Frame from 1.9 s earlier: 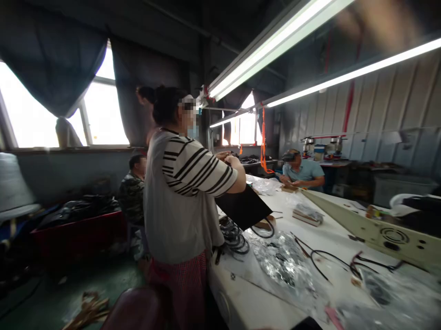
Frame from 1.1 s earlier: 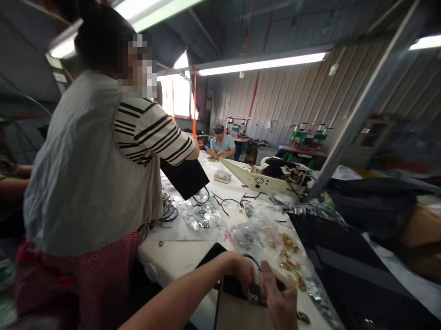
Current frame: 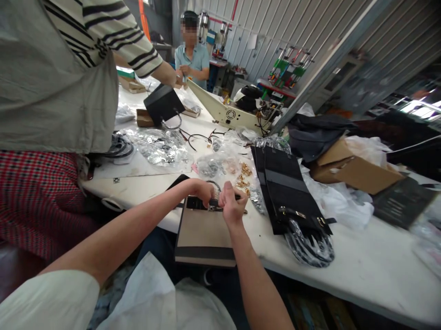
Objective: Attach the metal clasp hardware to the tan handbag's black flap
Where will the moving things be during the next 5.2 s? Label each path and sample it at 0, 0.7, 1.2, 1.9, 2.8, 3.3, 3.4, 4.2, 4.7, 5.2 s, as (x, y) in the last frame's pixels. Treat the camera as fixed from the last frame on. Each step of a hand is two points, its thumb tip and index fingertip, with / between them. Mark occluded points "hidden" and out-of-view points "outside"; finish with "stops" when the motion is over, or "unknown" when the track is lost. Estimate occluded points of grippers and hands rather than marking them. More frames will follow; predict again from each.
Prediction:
tan handbag panel with black flap: (205, 231) (203, 222) (204, 218) (204, 222) (204, 230) stops
metal pliers: (227, 200) (228, 201) (226, 204) (228, 202) (226, 202) (221, 201) (224, 199) (220, 201) (219, 204) (222, 205)
right hand: (228, 183)/(226, 204) (226, 187)/(224, 205) (223, 190)/(222, 207) (225, 189)/(224, 206) (233, 186)/(230, 205) (226, 184)/(225, 202) (232, 180)/(230, 200) (222, 169)/(226, 188) (233, 184)/(233, 205) (235, 177)/(234, 198)

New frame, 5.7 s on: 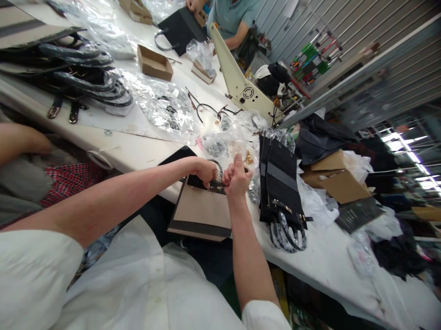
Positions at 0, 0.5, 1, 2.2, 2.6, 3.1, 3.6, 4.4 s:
tan handbag panel with black flap: (201, 207) (201, 208) (200, 208) (201, 208) (199, 209) (201, 209) (209, 212) (209, 212)
metal pliers: (229, 182) (233, 191) (224, 182) (229, 180) (224, 183) (232, 192) (249, 210) hidden
right hand: (239, 154)/(236, 177) (248, 175)/(236, 194) (233, 149)/(230, 170) (247, 152)/(239, 176) (236, 158)/(229, 180) (257, 178)/(241, 196) (246, 180)/(245, 192) (238, 192)/(234, 184)

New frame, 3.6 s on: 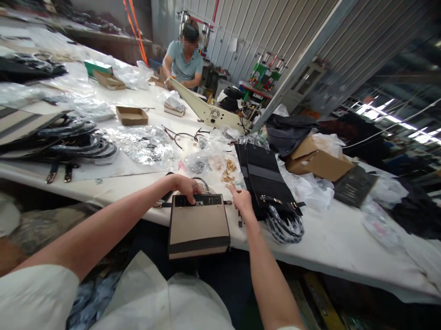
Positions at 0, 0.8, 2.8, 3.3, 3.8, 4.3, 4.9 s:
small silver clasp piece: hidden hidden hidden hidden (211, 164) (213, 170) (219, 172)
left hand: (193, 207)/(201, 206) (198, 205)/(198, 204) (200, 196)/(195, 198) stops
right hand: (229, 186)/(231, 197) (222, 199)/(217, 193) (206, 171)/(207, 171) (211, 165)/(210, 168) (211, 166)/(212, 165) (211, 165)/(212, 166) (216, 169)/(219, 170)

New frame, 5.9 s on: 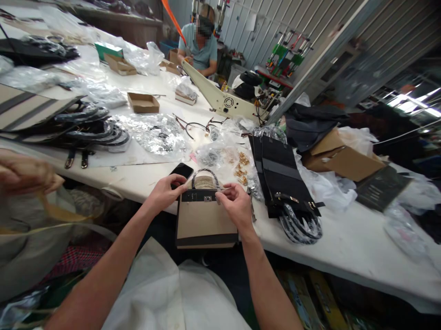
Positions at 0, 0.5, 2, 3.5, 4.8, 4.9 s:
small silver clasp piece: (218, 192) hidden (195, 187) (188, 194) stops
left hand: (189, 186)/(187, 182) (187, 195)/(189, 190) stops
right hand: (217, 192)/(221, 188) (190, 203)/(188, 193) (195, 193)/(191, 185) (191, 195)/(188, 197) (190, 203)/(187, 196) (190, 203)/(187, 196)

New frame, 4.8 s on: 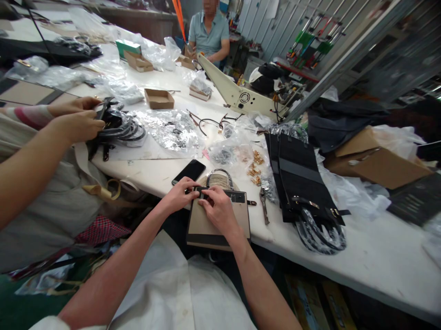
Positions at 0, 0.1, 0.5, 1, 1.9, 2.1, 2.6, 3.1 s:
right hand: (202, 200)/(200, 193) (202, 200)/(200, 193) (203, 200)/(200, 193) (203, 200)/(200, 194) (203, 199)/(199, 194) (202, 199)/(200, 194) (203, 200)/(202, 188) (232, 208)/(230, 205)

